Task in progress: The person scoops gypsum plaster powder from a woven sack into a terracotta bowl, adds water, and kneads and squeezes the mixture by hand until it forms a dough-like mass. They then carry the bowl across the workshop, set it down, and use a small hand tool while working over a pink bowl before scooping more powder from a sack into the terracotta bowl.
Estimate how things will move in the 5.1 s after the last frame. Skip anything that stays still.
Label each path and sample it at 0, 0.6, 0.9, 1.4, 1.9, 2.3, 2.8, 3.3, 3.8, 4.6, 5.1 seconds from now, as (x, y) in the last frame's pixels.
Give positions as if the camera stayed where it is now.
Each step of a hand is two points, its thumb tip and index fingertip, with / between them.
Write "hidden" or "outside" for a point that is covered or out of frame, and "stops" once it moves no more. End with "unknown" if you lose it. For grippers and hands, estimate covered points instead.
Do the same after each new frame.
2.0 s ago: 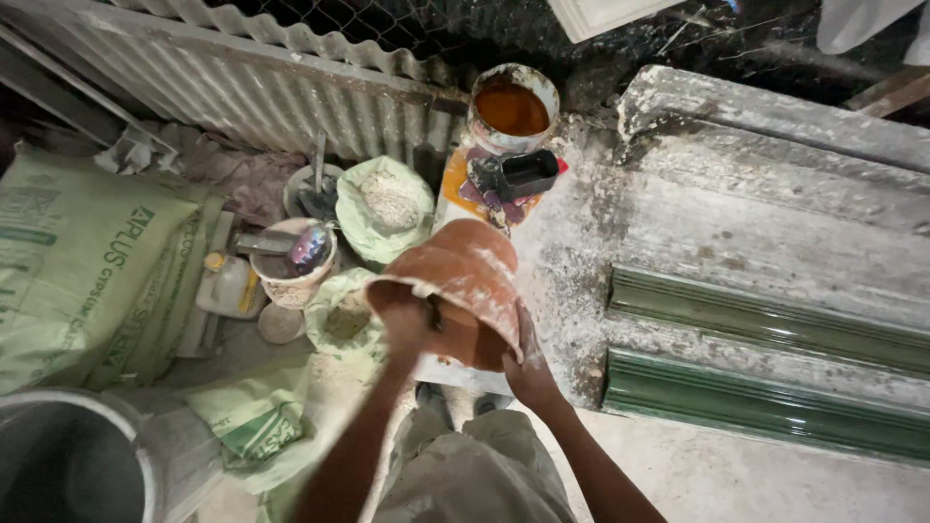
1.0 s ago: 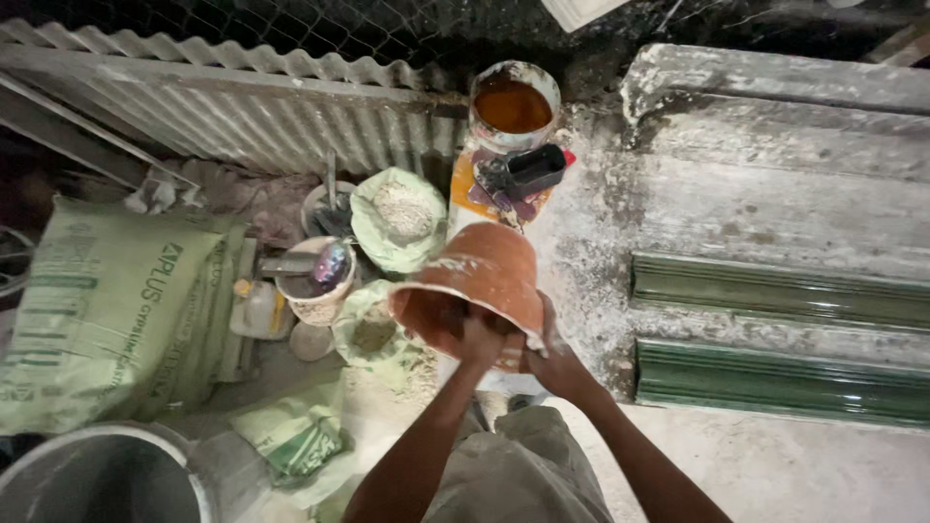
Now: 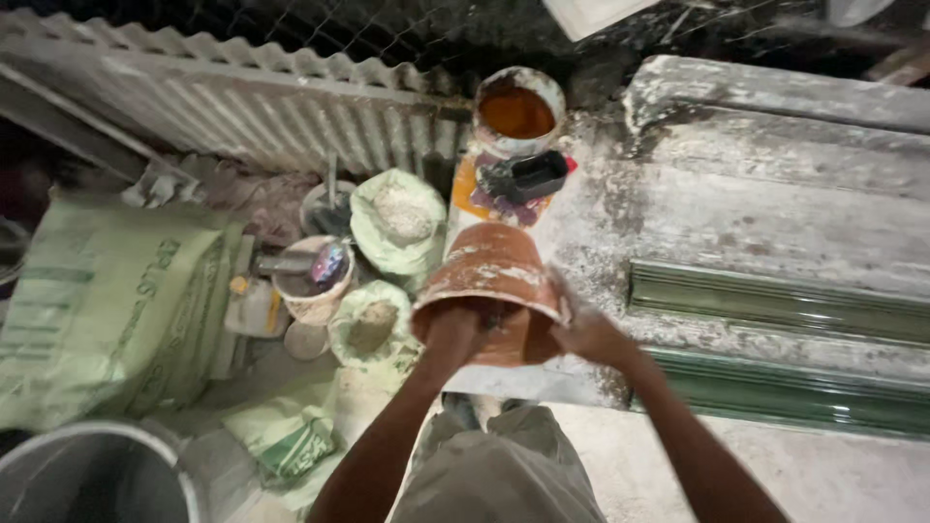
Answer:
terracotta-colored pot: (490, 295) (484, 301) (487, 297) (501, 294) (492, 298) (477, 293) (487, 294) (486, 299) (505, 320) (497, 316) (495, 318)
wooden-handled paintbrush: hidden (481, 342) (434, 333) (494, 319) (479, 334) (467, 346) (475, 307) (453, 349) (483, 302) (504, 319) (519, 308)
left hand: (490, 319)/(485, 310) (478, 328)/(477, 310) (457, 336)/(453, 323) (493, 330)/(488, 311) (480, 312)/(460, 289) (469, 330)/(472, 332) (493, 300)/(484, 294) (446, 336)/(454, 322) (502, 315)/(499, 315) (514, 302)/(527, 293) (523, 306)/(521, 294)
right hand: (549, 327)/(551, 263) (525, 364)/(525, 355) (526, 361)/(524, 344) (559, 355)/(577, 305) (538, 364)/(537, 350) (527, 355)/(535, 327) (538, 355)/(556, 290) (541, 363)/(565, 318) (556, 291)/(556, 261) (504, 255)/(489, 238) (498, 255)/(481, 242)

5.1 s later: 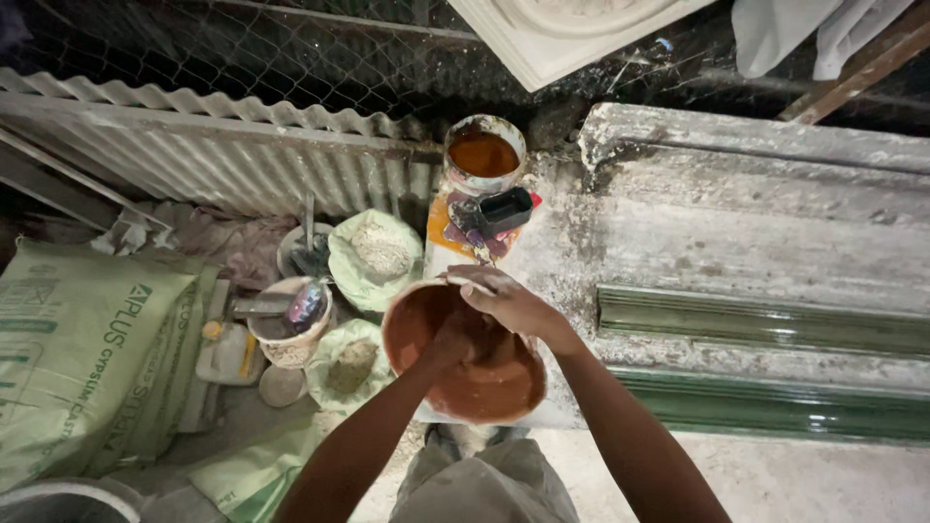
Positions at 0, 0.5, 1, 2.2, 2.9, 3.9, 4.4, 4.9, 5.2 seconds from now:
terracotta-colored pot: (465, 349) (461, 348) (458, 341) (471, 345) (527, 332) (533, 322) (532, 323) (526, 380) (583, 429)
wooden-handled paintbrush: (491, 340) (491, 337) (491, 333) (514, 316) (539, 260) (509, 135) stops
left hand: (494, 338)/(493, 326) (466, 314)/(466, 310) (477, 331)/(476, 320) (524, 341)/(517, 338) (531, 277)/(535, 275) (480, 161)/(465, 157) (463, 303)/(463, 287) (464, 322)/(468, 312) (544, 352)/(543, 341)
right hand: (465, 288)/(450, 277) (459, 292)/(443, 279) (448, 279)/(439, 267) (495, 259)/(478, 260) (578, 259)/(543, 265) (587, 276)/(571, 277) (583, 272)/(569, 271) (595, 340)/(594, 346) (661, 405)/(659, 415)

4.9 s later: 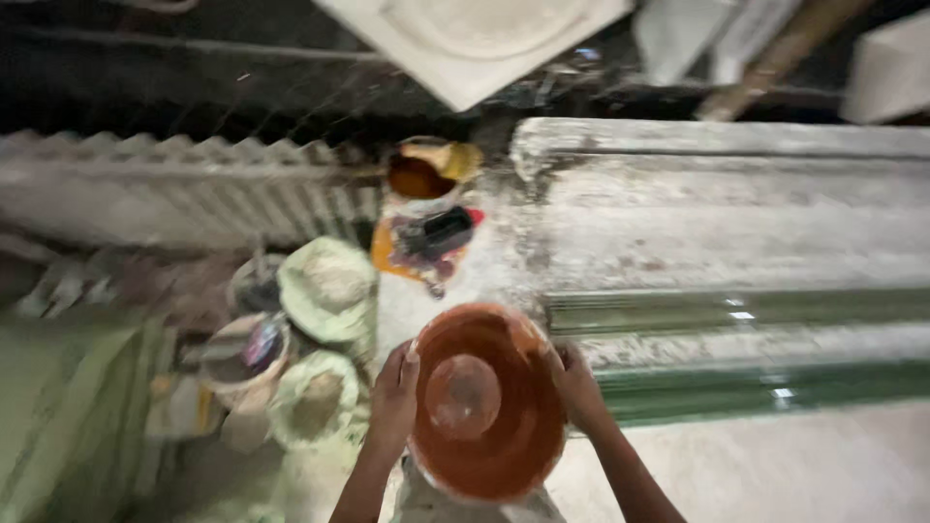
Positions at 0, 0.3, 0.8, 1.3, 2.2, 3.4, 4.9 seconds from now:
terracotta-colored pot: (482, 401) (541, 442) outside outside outside outside outside
left hand: (411, 353)/(417, 341) (493, 374)/(494, 360) outside/(777, 522) outside outside outside outside
right hand: (547, 350)/(548, 355) (614, 407)/(614, 415) outside outside outside outside outside

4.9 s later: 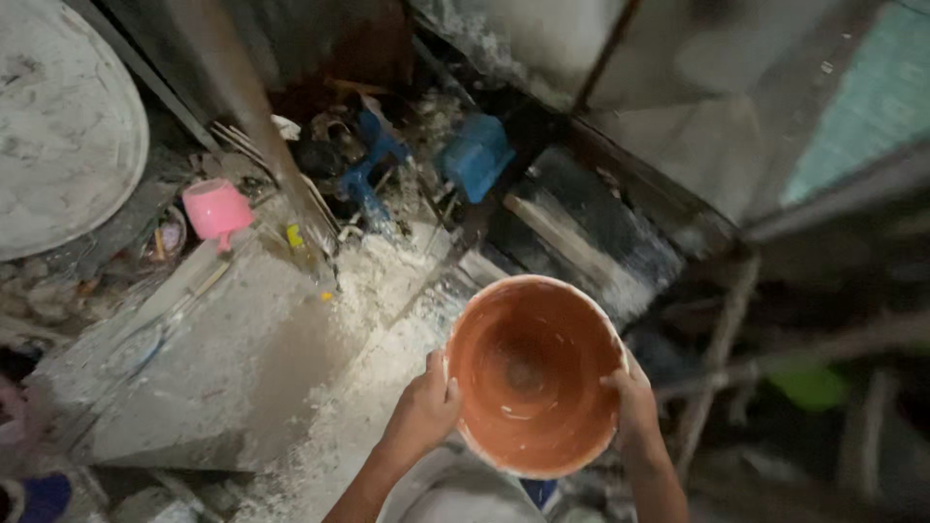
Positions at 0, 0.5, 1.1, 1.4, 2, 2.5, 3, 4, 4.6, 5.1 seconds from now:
terracotta-colored pot: (533, 375) (527, 182) (476, 190) (467, 263) (427, 264) (393, 326) (352, 406) (346, 382) stops
pink plastic water dipper: (217, 209) (217, 209) (217, 209) (217, 209) (217, 209) (217, 209) (217, 209) (202, 361) (347, 278) (343, 276)
left hand: (455, 378)/(442, 352) (464, 221)/(442, 207) (498, 243)/(468, 255) (513, 300)/(493, 323) (449, 292)/(440, 315) (430, 350)/(431, 361) (374, 394)/(381, 411) (304, 341)/(290, 341) (366, 292)/(369, 300) (359, 291)/(363, 298)
right hand: (608, 380)/(603, 338) (581, 160)/(561, 142) (471, 145)/(453, 153) (445, 214)/(440, 222) (411, 224)/(408, 224) (370, 272)/(367, 269) (379, 306)/(374, 309) (357, 248)/(347, 251) (334, 255)/(326, 257) (333, 255)/(328, 255)

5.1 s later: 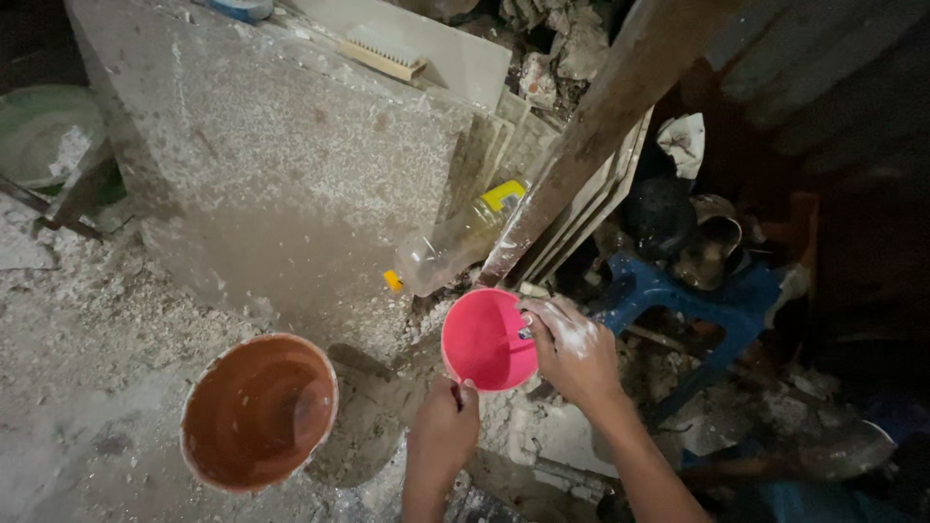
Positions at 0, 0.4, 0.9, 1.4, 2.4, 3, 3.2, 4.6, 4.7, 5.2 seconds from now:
right hand: (528, 316)/(524, 304) (531, 316)/(528, 305) (545, 313)/(535, 300) (553, 326)/(536, 303) stops

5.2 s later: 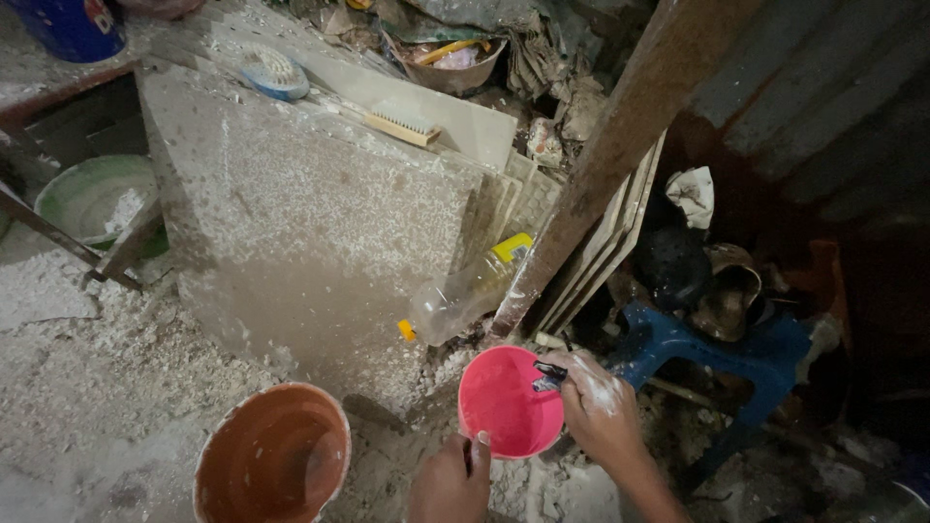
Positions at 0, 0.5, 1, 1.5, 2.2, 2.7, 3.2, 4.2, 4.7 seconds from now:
right hand: (571, 382)/(548, 355) (569, 382)/(548, 356) (570, 383)/(546, 356) (570, 379)/(546, 355) (567, 376)/(545, 353) (565, 377)/(543, 354) (562, 379)/(540, 354) (563, 377)/(541, 355) (556, 358)/(536, 337)

